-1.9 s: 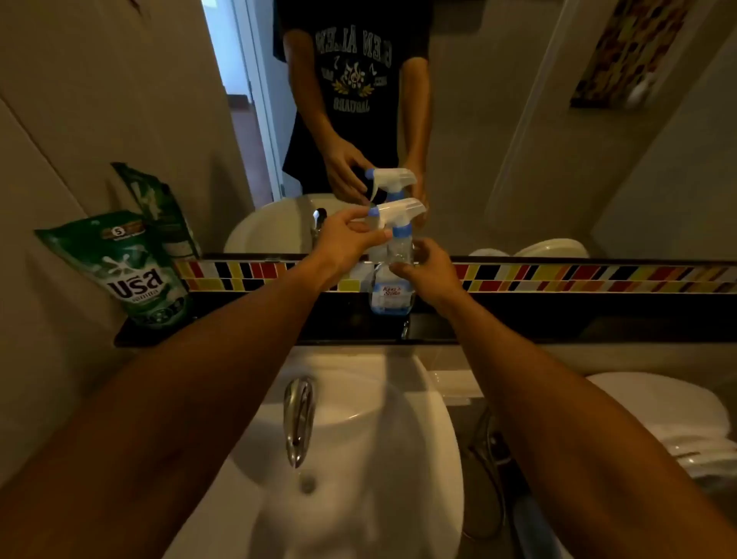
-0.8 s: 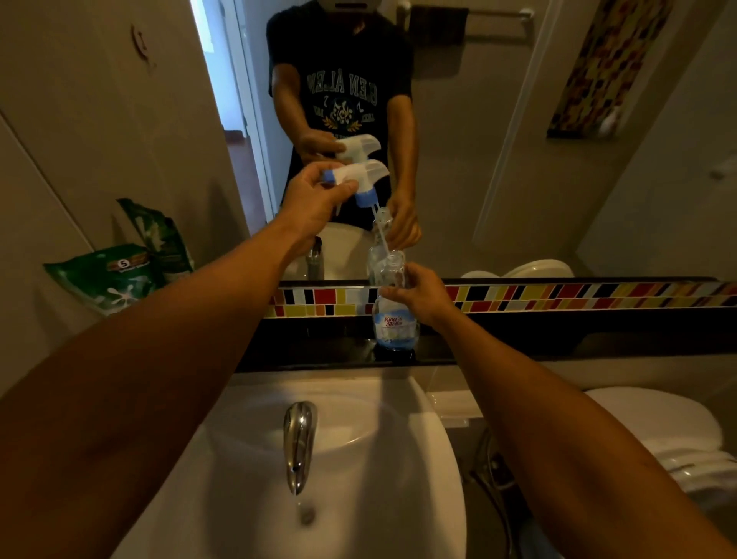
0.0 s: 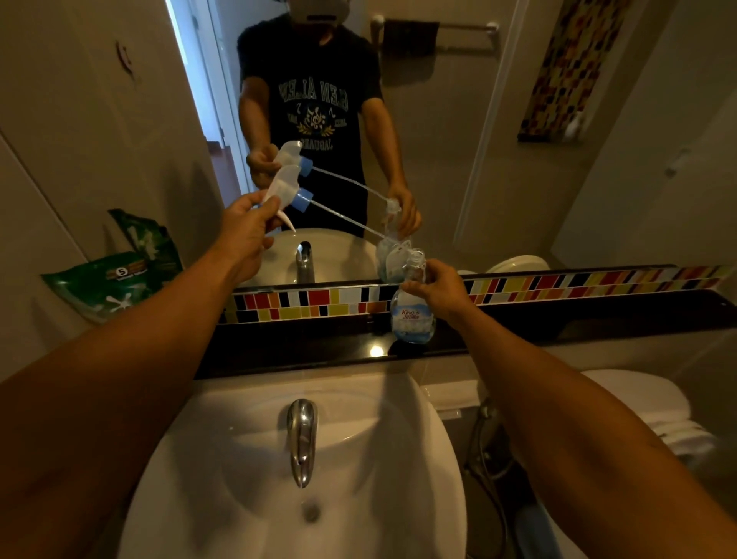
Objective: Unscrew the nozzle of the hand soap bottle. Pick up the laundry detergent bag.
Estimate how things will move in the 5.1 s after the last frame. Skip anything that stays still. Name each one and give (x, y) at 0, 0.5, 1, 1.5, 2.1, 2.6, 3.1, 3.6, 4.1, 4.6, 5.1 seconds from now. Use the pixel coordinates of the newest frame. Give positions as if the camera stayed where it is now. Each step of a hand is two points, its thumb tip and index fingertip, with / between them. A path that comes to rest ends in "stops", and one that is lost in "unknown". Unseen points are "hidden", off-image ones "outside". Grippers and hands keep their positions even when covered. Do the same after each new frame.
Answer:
clear plastic bottle with blue label: (412, 307) (406, 302) (388, 312) (348, 310) stops
white and blue spray nozzle with tube: (284, 189) (270, 248) (269, 302) (292, 328) (294, 334) (293, 332) (293, 332) (293, 332) (293, 332) hidden hidden
green laundry detergent bag: (106, 288) (106, 288) (106, 288) (106, 288) (106, 288) (106, 288) (106, 288) (104, 310) (124, 320) (198, 313) (254, 287)
left hand: (277, 201)/(281, 198) (263, 262)/(270, 258) (265, 314)/(270, 315) (286, 340)/(285, 338) (290, 349)/(285, 343) (248, 352)/(233, 344) (99, 322)/(57, 317) (68, 307)/(72, 300) (98, 308)/(95, 308) (178, 266)/(180, 264) (235, 230)/(234, 227)
right hand: (405, 286)/(411, 274) (400, 284)/(406, 269) (383, 292)/(389, 276) (343, 293)/(345, 276) (346, 303)/(351, 276) (312, 320)/(311, 308) (189, 307)/(188, 296) (163, 299)/(148, 297) (186, 307)/(179, 307) (254, 299)/(252, 295) (250, 328)/(295, 281)

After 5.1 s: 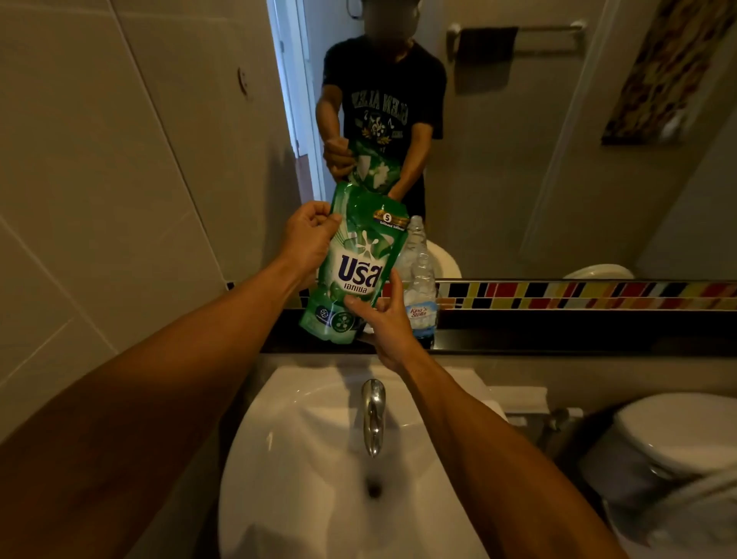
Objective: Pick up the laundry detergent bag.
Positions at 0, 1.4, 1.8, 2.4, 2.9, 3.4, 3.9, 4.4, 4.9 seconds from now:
green laundry detergent bag: (357, 265) (377, 272) (377, 269) (377, 268) (376, 266) (374, 265) stops
left hand: (338, 219)/(338, 217) (376, 226)/(371, 210) (377, 220)/(375, 205) (382, 217)/(380, 203) (384, 215)/(381, 201) (382, 212)/(379, 197) stops
right hand: (343, 304)/(379, 268) (365, 305)/(402, 278) (367, 302)/(404, 278) (366, 300)/(402, 280) (364, 298)/(399, 279) (364, 295)/(398, 276) (360, 293)/(396, 275) stops

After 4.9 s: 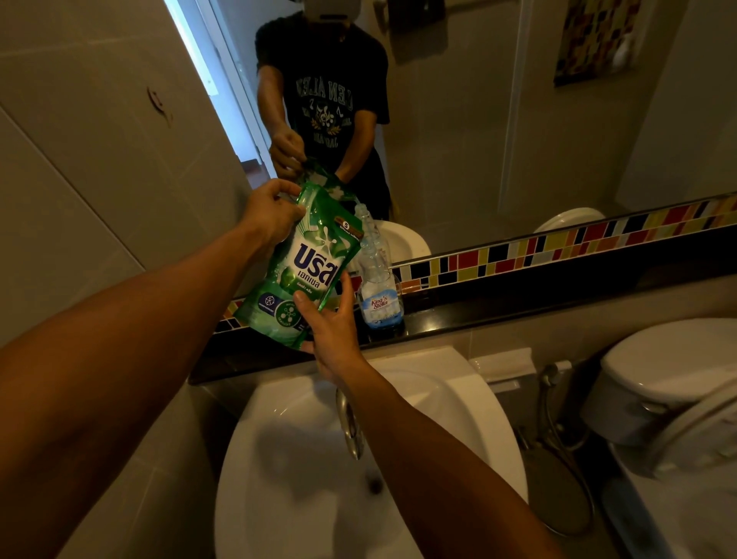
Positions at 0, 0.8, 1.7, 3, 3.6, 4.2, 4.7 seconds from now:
green laundry detergent bag: (305, 266) (303, 266) (301, 263) (299, 260) (314, 273) (331, 298) (286, 296)
left hand: (302, 208)/(299, 193) (302, 205)/(299, 190) (302, 205)/(299, 190) (303, 202)/(301, 185) (301, 221)/(296, 209) (298, 265)/(301, 259) (250, 273)/(251, 267)
right hand: (292, 300)/(334, 270) (290, 296)/(332, 270) (287, 296)/(330, 270) (285, 293)/(328, 268) (302, 308)/(341, 271) (335, 334)/(361, 287) (320, 286)/(315, 278)

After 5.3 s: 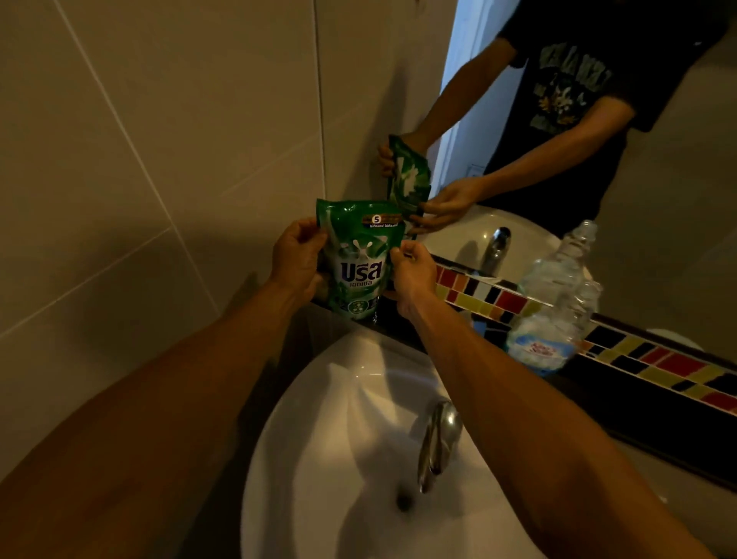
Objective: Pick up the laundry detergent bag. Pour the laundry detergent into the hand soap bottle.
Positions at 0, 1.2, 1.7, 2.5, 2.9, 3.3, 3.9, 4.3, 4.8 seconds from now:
clear plastic bottle with blue label: (553, 332) (553, 332) (553, 332) (544, 336) (549, 353) (568, 391) (571, 422) (569, 417) (557, 388)
white and blue spray nozzle with tube: hidden (483, 335) (473, 335) (471, 325) (448, 291) (430, 225) (441, 168) (495, 171) (618, 256)
green laundry detergent bag: (360, 258) (340, 234) stops
left hand: (328, 234)/(327, 227) (397, 315)/(387, 296) (477, 343)/(471, 316) (473, 332)/(462, 327) (454, 301)/(443, 291) (435, 232)/(423, 217) (446, 176)/(428, 152) (492, 190)/(486, 152) (592, 273)/(614, 223)
right hand: (395, 252)/(390, 249) (434, 328)/(453, 301) (542, 373)/(571, 355) (554, 317)/(572, 295) (561, 327)/(583, 301) (575, 357)/(607, 320) (575, 385)/(612, 344) (570, 380)/(607, 331) (560, 344)/(586, 299)

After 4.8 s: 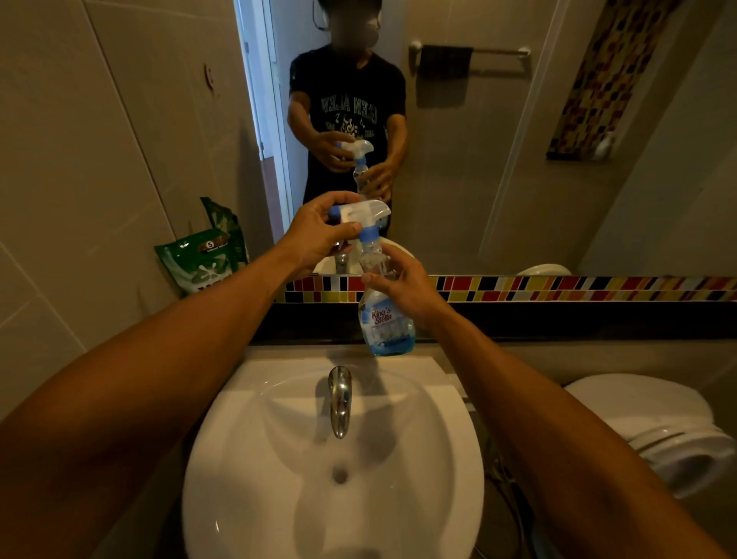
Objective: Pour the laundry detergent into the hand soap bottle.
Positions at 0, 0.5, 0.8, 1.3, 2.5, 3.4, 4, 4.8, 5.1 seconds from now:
clear plastic bottle with blue label: (385, 311) (378, 313) (379, 312) (385, 308) (375, 308) (369, 304) (367, 303) (363, 300) (361, 301)
white and blue spray nozzle with tube: (364, 216) (360, 217) (361, 214) (368, 207) (361, 206) (356, 204) (350, 204) (345, 203) (344, 201)
left hand: (358, 229)/(358, 201) (373, 235)/(354, 205) (368, 234)/(355, 200) (377, 229)/(363, 191) (367, 227)/(355, 192) (362, 222)/(353, 189) (359, 220)/(343, 190) (354, 217)/(339, 186) (354, 217)/(337, 186)
right hand: (364, 276)/(371, 248) (359, 274)/(364, 246) (359, 271)/(364, 243) (364, 265)/(370, 236) (359, 266)/(360, 247) (352, 262)/(355, 246) (350, 262)/(351, 245) (345, 258)/(346, 240) (342, 256)/(344, 240)

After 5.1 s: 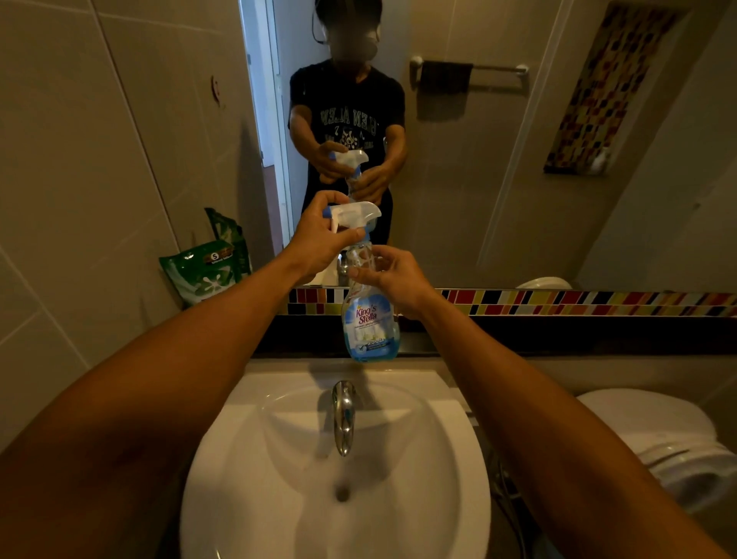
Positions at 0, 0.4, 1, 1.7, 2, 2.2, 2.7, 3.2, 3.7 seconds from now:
clear plastic bottle with blue label: (370, 316) (368, 315) (369, 315) (368, 316) (363, 320) (367, 317) (382, 308) (408, 308) (413, 305)
white and blue spray nozzle with tube: (355, 217) (353, 217) (355, 218) (352, 219) (352, 225) (354, 231) (374, 242) (409, 253) (417, 252)
left hand: (365, 232)/(348, 201) (364, 233)/(346, 201) (360, 233)/(346, 202) (365, 237)/(347, 205) (363, 240)/(348, 209) (365, 246)/(350, 216) (367, 262)/(348, 238) (398, 305)/(402, 299) (405, 302)/(408, 296)
right hand: (352, 271)/(353, 254) (349, 271)/(351, 254) (350, 272)/(352, 254) (350, 274)/(350, 255) (351, 282)/(349, 264) (352, 282)/(351, 267) (372, 282)/(372, 269) (405, 284)/(402, 269) (412, 286)/(411, 272)

